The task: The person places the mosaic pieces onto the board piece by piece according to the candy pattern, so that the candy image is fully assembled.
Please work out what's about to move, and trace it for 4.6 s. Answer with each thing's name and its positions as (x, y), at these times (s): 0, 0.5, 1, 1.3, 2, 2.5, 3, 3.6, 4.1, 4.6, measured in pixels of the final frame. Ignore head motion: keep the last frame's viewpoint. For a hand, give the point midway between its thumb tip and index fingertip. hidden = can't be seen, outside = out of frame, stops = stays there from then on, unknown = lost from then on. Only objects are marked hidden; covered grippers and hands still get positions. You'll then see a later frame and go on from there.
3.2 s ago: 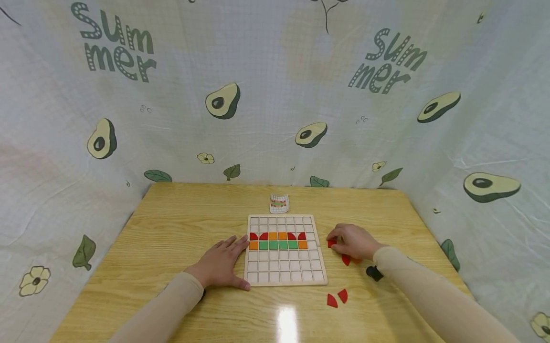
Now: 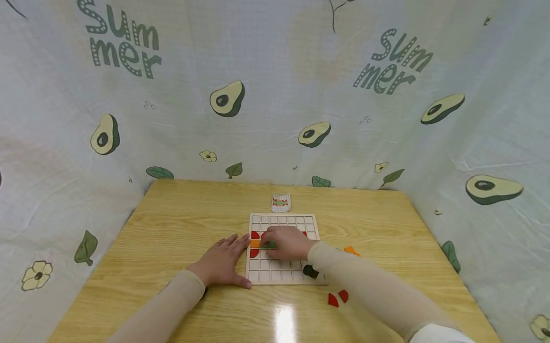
red quarter-circle tile: hidden hidden (348, 259) (347, 258) (339, 254) (338, 252) (334, 253) stops
right hand: (265, 254) (316, 258) (351, 262) (348, 263) (340, 259) (339, 258) (337, 257) (335, 259) (340, 257) (336, 260)

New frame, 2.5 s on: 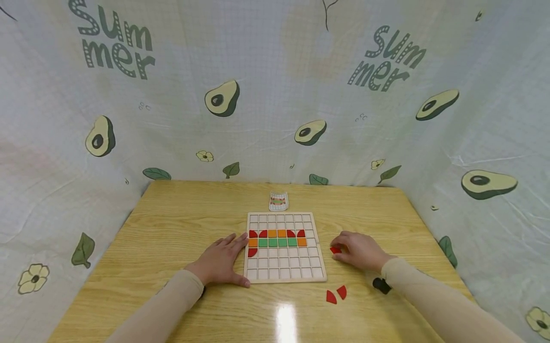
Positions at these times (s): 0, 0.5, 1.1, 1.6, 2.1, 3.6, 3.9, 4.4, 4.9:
red quarter-circle tile: (335, 250) (331, 251) (333, 253) (334, 252) (331, 254) (330, 248) (327, 246) (280, 244) (263, 251)
right hand: (336, 256) (334, 255) (333, 257) (337, 254) (334, 258) (334, 252) (330, 250) (283, 249) (264, 255)

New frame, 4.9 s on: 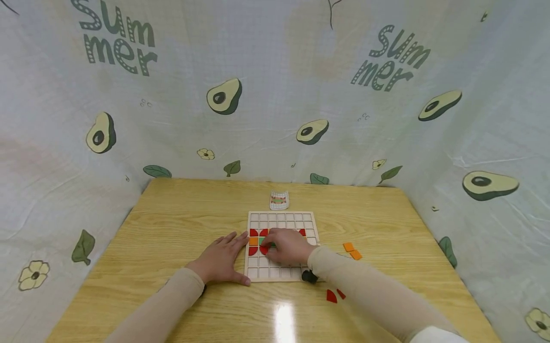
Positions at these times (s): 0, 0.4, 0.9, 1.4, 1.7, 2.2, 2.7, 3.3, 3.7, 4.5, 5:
orange square tile: (349, 247) (349, 247) (349, 247) (349, 247) (349, 246) (347, 245) (346, 244) (340, 242) (318, 239) (276, 248) (274, 250)
right hand: (265, 254) (265, 255) (281, 249) (348, 244) (351, 249) (351, 249) (350, 248) (344, 245) (319, 243) (276, 252) (274, 254)

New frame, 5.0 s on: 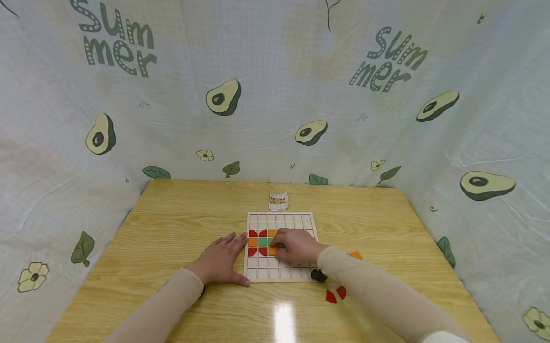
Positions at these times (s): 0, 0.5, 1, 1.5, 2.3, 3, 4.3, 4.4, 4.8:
orange square tile: (356, 255) (356, 255) (356, 255) (356, 255) (355, 256) (351, 254) (285, 251) stops
right hand: (273, 254) (276, 254) (316, 251) (358, 259) (359, 259) (355, 257) (287, 253) stops

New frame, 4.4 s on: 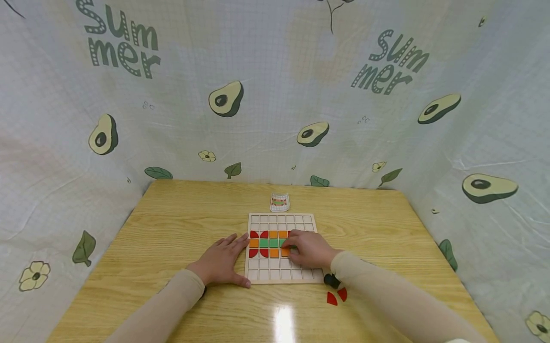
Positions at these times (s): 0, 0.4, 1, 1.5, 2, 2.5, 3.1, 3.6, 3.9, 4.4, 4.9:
red quarter-circle tile: (343, 294) (343, 294) (343, 294) (343, 294) (343, 294) (341, 286) (340, 274) (338, 268) (337, 263) stops
right hand: (287, 255) (286, 255) (291, 256) (325, 266) (340, 288) (339, 287) (340, 280) (340, 272) (339, 267) stops

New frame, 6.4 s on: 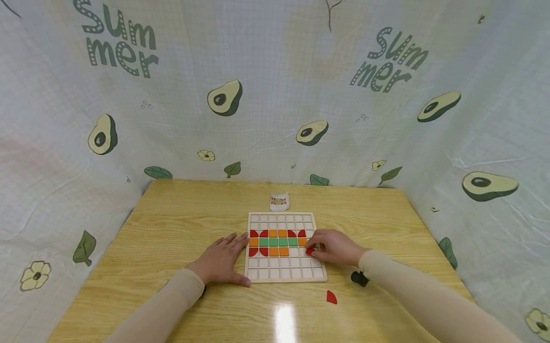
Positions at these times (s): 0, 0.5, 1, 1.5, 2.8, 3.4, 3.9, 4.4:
red quarter-circle tile: (309, 251) (294, 253) stops
red quarter-circle tile: (331, 297) (331, 297) (331, 297) (331, 297) (334, 294) (338, 285) (343, 267) (344, 265)
right hand: (311, 256) (295, 257) (296, 253) (299, 254) (335, 302) (337, 293) (345, 273) (346, 272)

